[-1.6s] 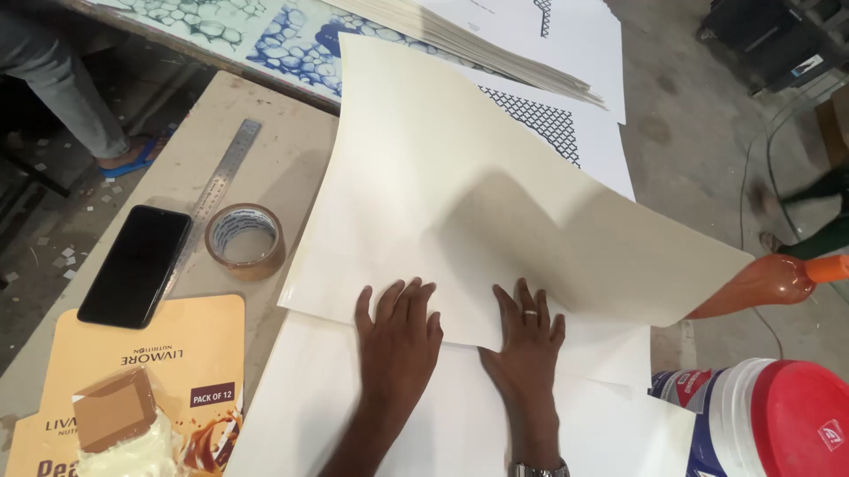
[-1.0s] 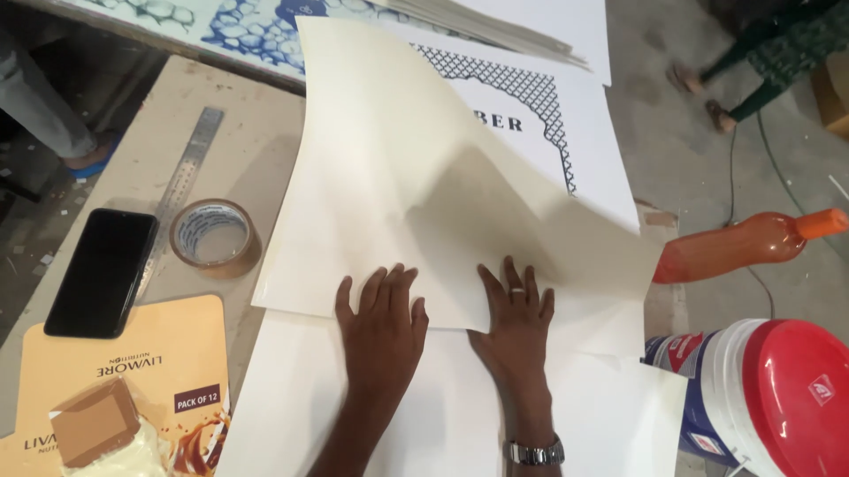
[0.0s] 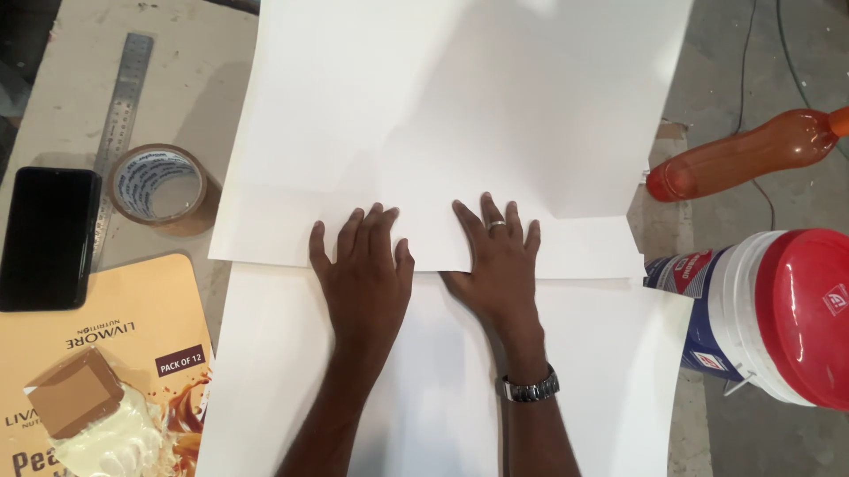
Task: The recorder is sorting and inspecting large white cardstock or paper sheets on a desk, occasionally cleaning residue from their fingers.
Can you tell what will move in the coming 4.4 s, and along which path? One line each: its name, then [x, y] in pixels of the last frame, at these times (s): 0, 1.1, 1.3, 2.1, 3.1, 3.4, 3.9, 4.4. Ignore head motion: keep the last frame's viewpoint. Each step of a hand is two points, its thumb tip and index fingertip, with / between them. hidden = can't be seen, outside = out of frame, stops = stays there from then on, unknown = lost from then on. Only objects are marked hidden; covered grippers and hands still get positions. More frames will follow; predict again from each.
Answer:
large white paper sheet with printed underside: [448, 119] [459, 139] [454, 138] [464, 116] [433, 148] [462, 121] [459, 127] [409, 162]
right hand: [439, 266]/[460, 202] [423, 269]/[431, 214] [425, 265]/[431, 213] [425, 268]/[430, 212] [428, 269]/[434, 214] [426, 270]/[433, 213] [425, 271]/[435, 214] [423, 271]/[456, 194]

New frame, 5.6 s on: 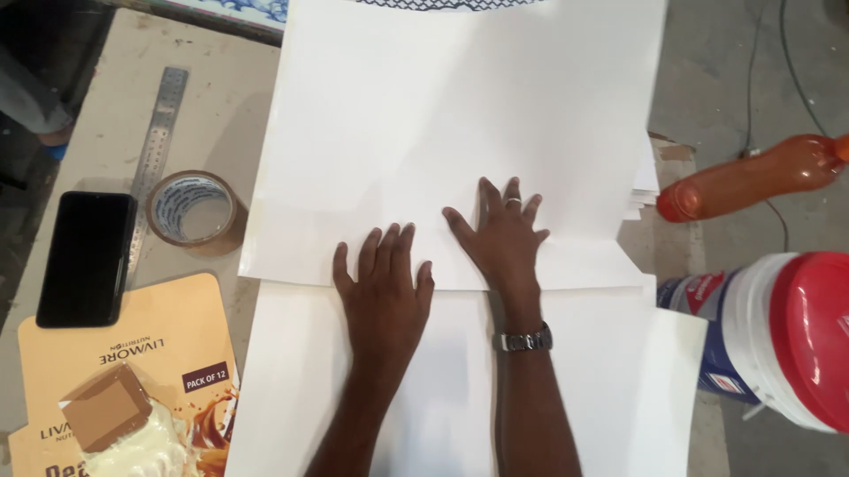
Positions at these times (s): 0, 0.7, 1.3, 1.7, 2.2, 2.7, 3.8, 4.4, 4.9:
large white paper sheet with printed underside: [451, 143] [439, 159] [434, 160] [428, 164] [426, 169] [446, 197] [444, 176] stops
right hand: [443, 214]/[487, 181] [447, 214]/[497, 181] [459, 220]/[496, 182] [458, 217]/[495, 179] [461, 216]/[501, 180] [447, 243]/[470, 214] [445, 239]/[468, 215] stops

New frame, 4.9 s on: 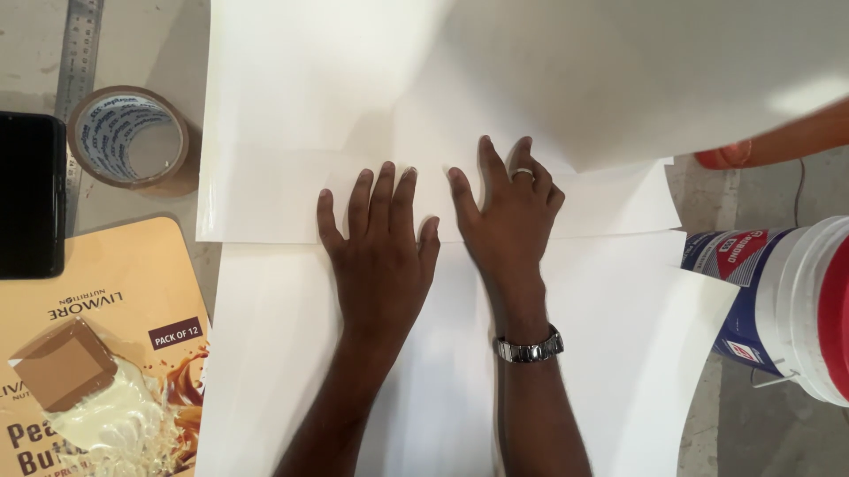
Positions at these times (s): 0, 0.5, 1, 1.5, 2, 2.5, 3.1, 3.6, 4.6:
large white paper sheet with printed underside: [458, 90] [457, 99] [458, 88] [463, 69] [482, 66] [452, 78] [487, 51] [489, 45] [466, 56]
left hand: [433, 221]/[405, 174] [432, 218]/[404, 170] [433, 216]/[405, 171] [432, 214]/[405, 169] [433, 211]/[406, 165] [434, 209]/[409, 163] stops

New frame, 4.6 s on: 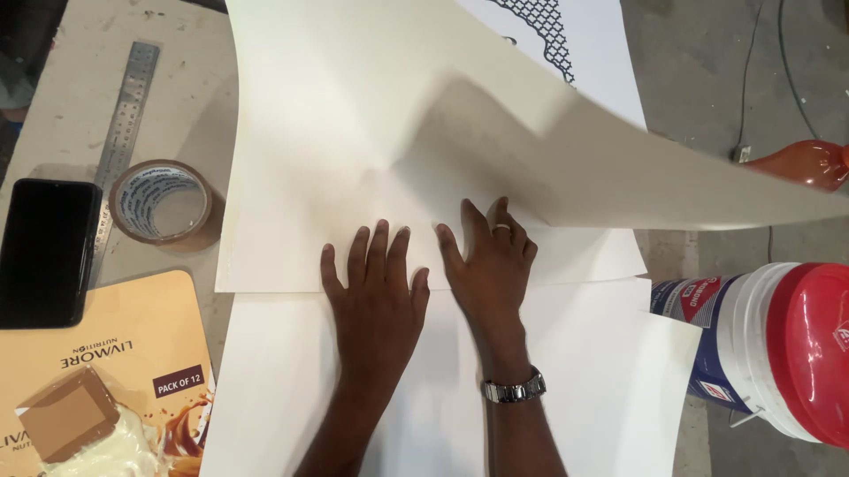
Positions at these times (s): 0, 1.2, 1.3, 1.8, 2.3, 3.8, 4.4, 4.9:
large white paper sheet with printed underside: [444, 148] [460, 122] [467, 128] [467, 129] [440, 151] [462, 129] [463, 126] [429, 148]

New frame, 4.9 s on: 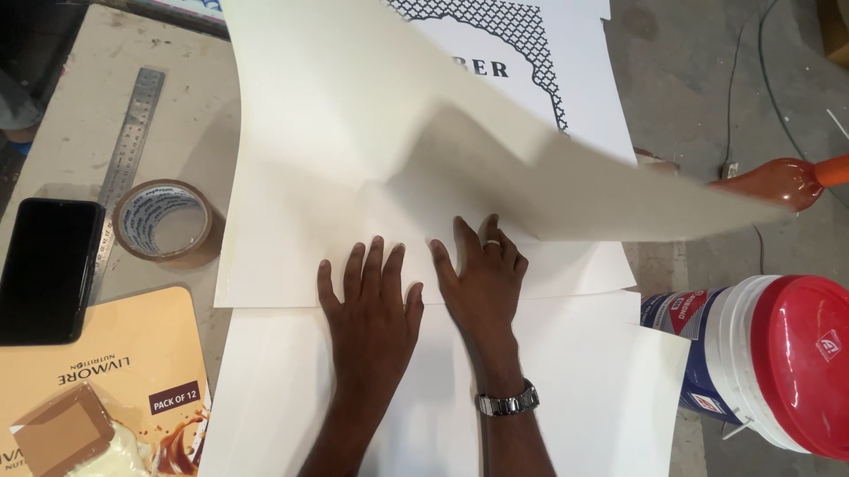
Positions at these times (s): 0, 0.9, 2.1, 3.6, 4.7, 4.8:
large white paper sheet with printed underside: [424, 170] [432, 169] [433, 144] [387, 190] [443, 174] [438, 181]
right hand: [434, 246]/[460, 221] [434, 247]/[460, 223] [433, 247]/[458, 224] [433, 247]/[482, 207] [433, 247]/[476, 213] [434, 247]/[474, 212]

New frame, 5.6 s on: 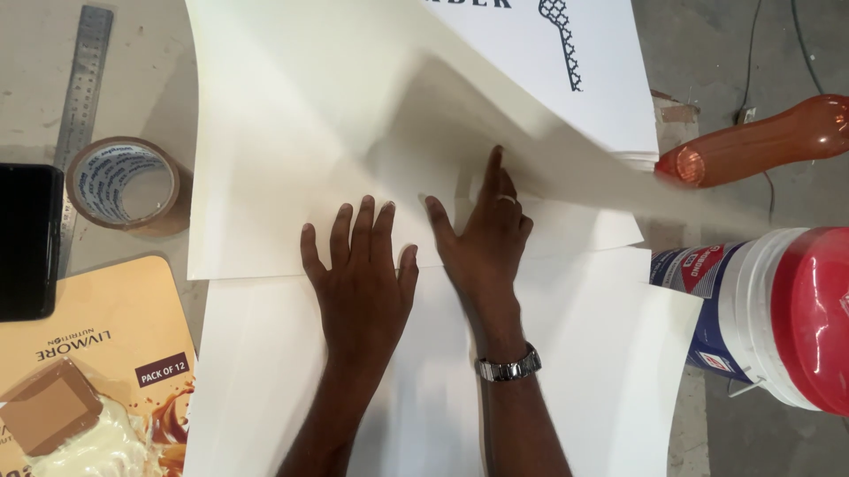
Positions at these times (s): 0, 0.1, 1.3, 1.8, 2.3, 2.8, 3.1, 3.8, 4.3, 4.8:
large white paper sheet with printed underside: [405, 139] [428, 130] [431, 107] [427, 110] [430, 108] [433, 106] [427, 109] [437, 108] [428, 115] [475, 93]
left hand: [411, 251]/[384, 209] [412, 250]/[383, 208] [414, 249]/[387, 207] [413, 249]/[387, 207] [415, 249]/[390, 208] [415, 247]/[388, 206] [415, 246]/[387, 204] [428, 248]/[381, 200] [403, 250]/[396, 197] [443, 272]/[432, 277]
right hand: [427, 204]/[501, 152] [429, 200]/[518, 151] [448, 176]/[494, 130] [448, 176]/[493, 131] [449, 176]/[493, 131] [449, 174]/[494, 129] [445, 175]/[492, 126] [430, 244]/[461, 159] [457, 243]/[456, 179] [531, 181]/[524, 146]

